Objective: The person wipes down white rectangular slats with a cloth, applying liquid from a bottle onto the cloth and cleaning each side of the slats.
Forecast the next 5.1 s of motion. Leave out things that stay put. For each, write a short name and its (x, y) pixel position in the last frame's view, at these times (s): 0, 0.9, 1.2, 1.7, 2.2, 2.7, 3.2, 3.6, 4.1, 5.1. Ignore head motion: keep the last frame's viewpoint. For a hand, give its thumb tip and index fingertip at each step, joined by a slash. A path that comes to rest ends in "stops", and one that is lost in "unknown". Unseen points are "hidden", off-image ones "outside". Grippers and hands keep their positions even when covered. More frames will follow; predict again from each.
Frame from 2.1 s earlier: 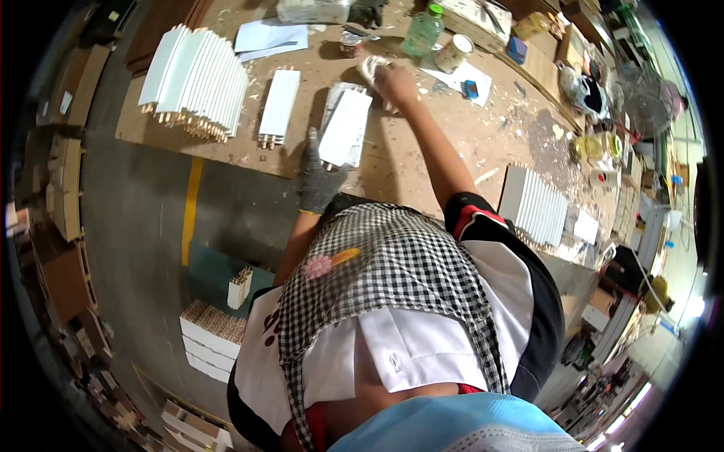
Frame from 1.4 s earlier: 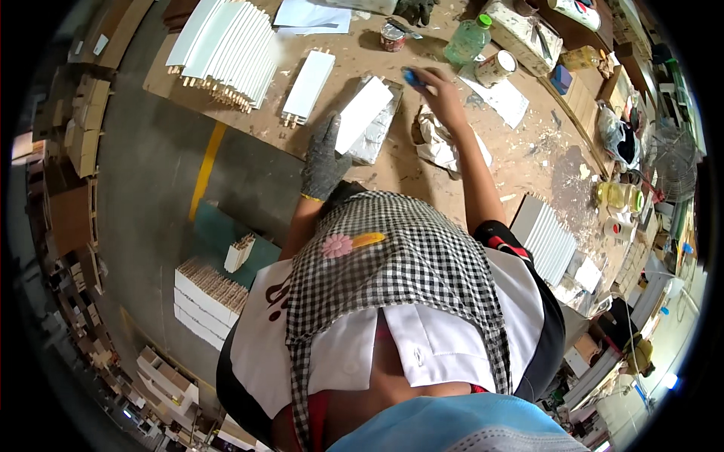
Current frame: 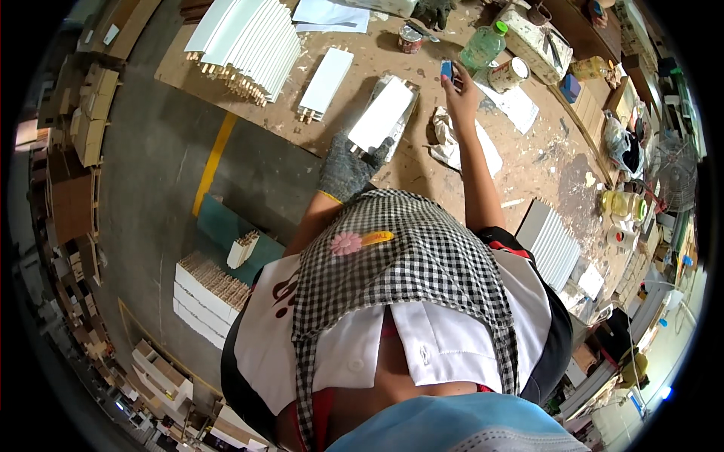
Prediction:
white cloth rag: (451, 142) (451, 142) (439, 136) (301, 205) (393, 193) (503, 145) (527, 218) (536, 247) (531, 237) (367, 131)
small blue block: (448, 71) (501, 96) (509, 108) stops
white slat with dowels: (381, 114) (381, 116) (380, 112) (403, 130) (439, 141) (335, 75) (314, 75) (326, 76) (329, 70) (322, 74)
white slat with dowels: hidden hidden hidden hidden hidden hidden (530, 215) (530, 215) (533, 215) (389, 108)
left hand: (351, 131)/(368, 130) (342, 131)/(377, 129) (350, 125)/(374, 123) (405, 148)/(404, 131) (429, 184)/(432, 144) (342, 116)/(321, 85) (318, 106)/(301, 82) (318, 98)/(296, 82) (335, 114)/(330, 95) (392, 155)/(363, 116)
right hand: (440, 77)/(448, 63) (495, 98)/(503, 86) (458, 153)/(461, 137) (416, 114)/(418, 114) (451, 106)/(444, 114) (543, 130)/(530, 126) (508, 210)/(533, 216) (510, 232)/(532, 236) (527, 232)/(532, 238) (390, 140)/(390, 121)

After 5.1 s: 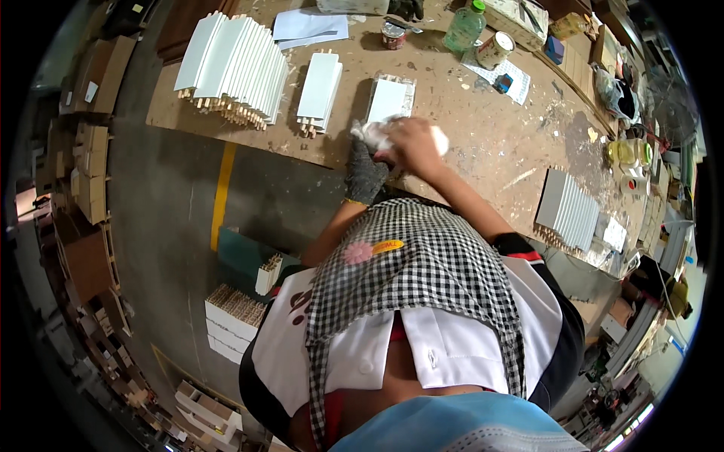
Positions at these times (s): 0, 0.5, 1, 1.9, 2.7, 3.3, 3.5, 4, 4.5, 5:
white cloth rag: (385, 134) (429, 76) (370, 72) (542, 210) (546, 224) (523, 194) (462, 167) (452, 119) (386, 78) (420, 62)
white slat with dowels: (387, 107) (379, 121) (374, 123) (323, 79) (321, 81) stops
white slat with dowels: (551, 198) (551, 198) (551, 198) (551, 198) (563, 188) (534, 162) (442, 128) (386, 113) (376, 138) (364, 172)
left hand: (401, 152)/(364, 120) (362, 137)/(373, 127) (350, 142)/(369, 137) (325, 109)/(310, 90) (335, 122)/(325, 104) (356, 120)/(350, 104) (354, 129)/(351, 114) (401, 148)/(369, 118) (387, 123)/(363, 109) (400, 140)/(368, 111)
right hand: (397, 138)/(392, 120) (426, 73)/(426, 67) (383, 80)/(383, 77) (548, 193)/(567, 203) (541, 199)/(549, 196) (522, 178)/(522, 178) (447, 137)/(438, 136) (468, 96)/(458, 93) (395, 68)/(393, 57) (433, 36)/(433, 33)

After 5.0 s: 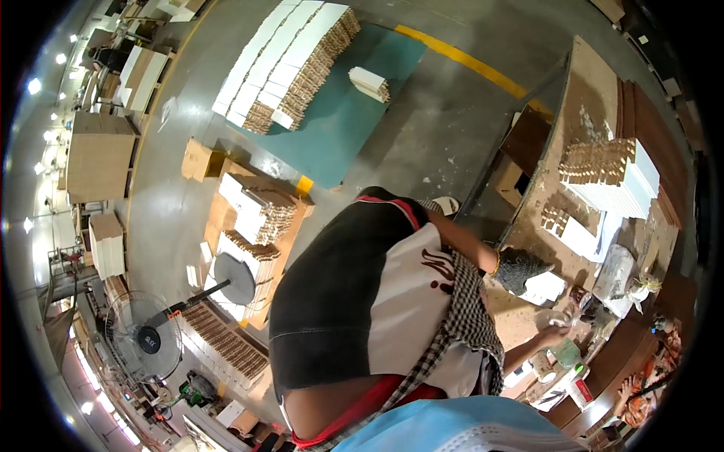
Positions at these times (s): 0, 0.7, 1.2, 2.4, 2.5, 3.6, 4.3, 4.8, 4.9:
white cloth rag: (565, 320) (569, 315) (527, 354) stops
small blue block: (518, 368) (518, 368) (519, 366) (542, 321) (542, 320) (544, 311) (546, 316) (509, 371) (512, 369)
left hand: (537, 304)/(566, 289) (530, 254)/(530, 271) (535, 257)/(525, 261) (540, 255)/(532, 257) (540, 255)/(532, 257) (540, 255)/(530, 256) (539, 256)/(531, 259) (553, 243)/(538, 255) (553, 231)/(536, 252)
right hand: (569, 327)/(569, 325) (563, 308)/(559, 308) (516, 356)/(515, 359) (537, 329)/(542, 319) (538, 329)/(542, 319) (538, 308)/(549, 315) (540, 313)/(552, 318) (511, 365)/(506, 375) (507, 342)/(512, 344)

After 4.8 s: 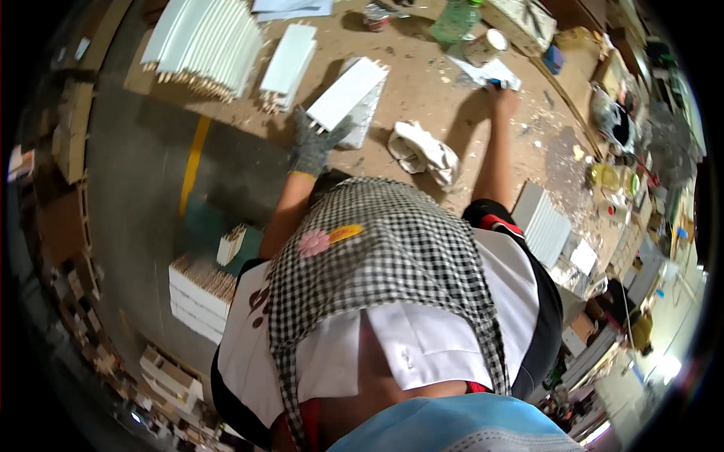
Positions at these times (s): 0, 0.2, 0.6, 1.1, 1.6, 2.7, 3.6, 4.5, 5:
white cloth rag: (424, 153) (424, 153) (385, 103) (315, 93) (343, 147) (497, 225) (494, 211) (409, 131) (376, 111)
white slat with dowels: (345, 94) (342, 97) (346, 96) (342, 114) (375, 146) (277, 64) stops
white slat with dowels: (526, 206) (526, 206) (526, 206) (526, 206) (526, 206) (526, 206) (504, 168) (370, 109) (368, 109)
left hand: (296, 106)/(325, 105) (284, 109)/(323, 108) (324, 113)/(334, 113) (337, 127)/(341, 119) (364, 147)/(387, 151) (281, 91)/(258, 67) (358, 124)/(335, 87) (378, 147)/(345, 108) (370, 147)/(337, 109)
right hand: (486, 84)/(501, 86) (446, 110)/(451, 99) (396, 119)/(388, 96) (358, 84)/(350, 69) (374, 98)/(386, 100) (510, 208)/(531, 217) (502, 189)/(497, 184) (419, 112)/(424, 96) (387, 106)/(384, 95)

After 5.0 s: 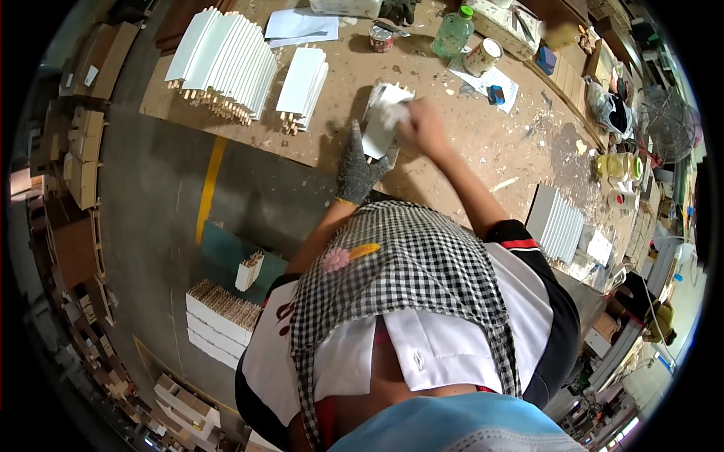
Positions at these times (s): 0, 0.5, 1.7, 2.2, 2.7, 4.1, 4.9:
white cloth rag: (395, 118) (455, 81) (377, 111) (516, 138) (519, 243) (527, 232) (420, 161)
white slat with dowels: (385, 122) (383, 126) (383, 131) (369, 105) (311, 78) (303, 76) (298, 81)
white slat with dowels: (540, 212) (540, 212) (540, 212) (540, 212) (540, 212) (542, 206) (391, 124)
left hand: (388, 160)/(355, 124) (357, 141)/(369, 137) (395, 147)/(402, 141) (340, 140)/(341, 122) (311, 103)/(290, 85) (311, 101)/(313, 87) (343, 123)/(322, 92)
right hand: (402, 118)/(399, 108) (467, 58)/(454, 58) (398, 124)/(387, 115) (528, 117)/(522, 119) (529, 227)/(548, 228) (540, 221)/(545, 225) (418, 135)/(422, 136)

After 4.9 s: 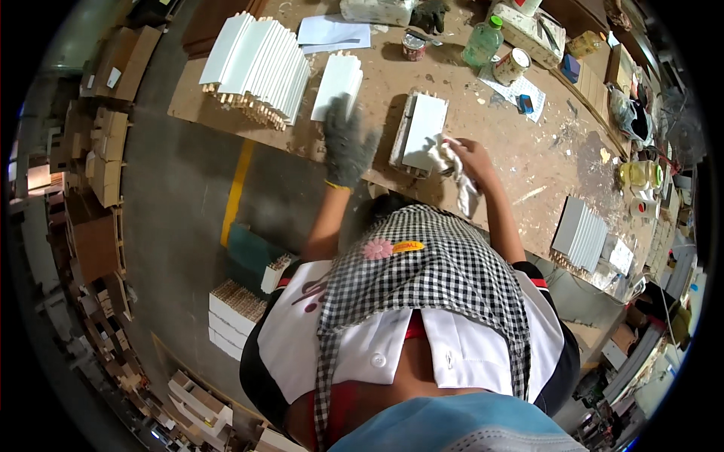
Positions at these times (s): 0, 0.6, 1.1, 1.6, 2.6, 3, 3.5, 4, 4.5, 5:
white cloth rag: (454, 169) (447, 108) (398, 148) (407, 145) (513, 139) (513, 139) (513, 139) (513, 139) (513, 139) (539, 160)
small blue block: (525, 104) (525, 104) (525, 104) (525, 104) (522, 97) (430, 96) (425, 96) (431, 85) (508, 96) (508, 96)
white slat with dowels: (424, 132) (420, 129) (422, 124) (424, 121) (414, 128) (418, 130) (418, 131) (418, 130) (412, 130) (449, 108)
left hand: (378, 131)/(358, 100) (418, 169)/(395, 133) (388, 146)/(411, 140) (422, 164)/(420, 143) (408, 162)/(382, 127) (407, 162)/(388, 125) (407, 162)/(388, 125) (407, 164)/(388, 125) (400, 156)/(374, 127) (432, 143)/(433, 124)
right hand: (451, 144)/(453, 144) (435, 93)/(433, 87) (409, 147)/(403, 128) (405, 138)/(401, 129) (523, 106)/(523, 92) (446, 93)/(427, 85) (444, 94)/(419, 88) (452, 88)/(425, 80) (511, 98)/(514, 87) (517, 150)/(512, 148)

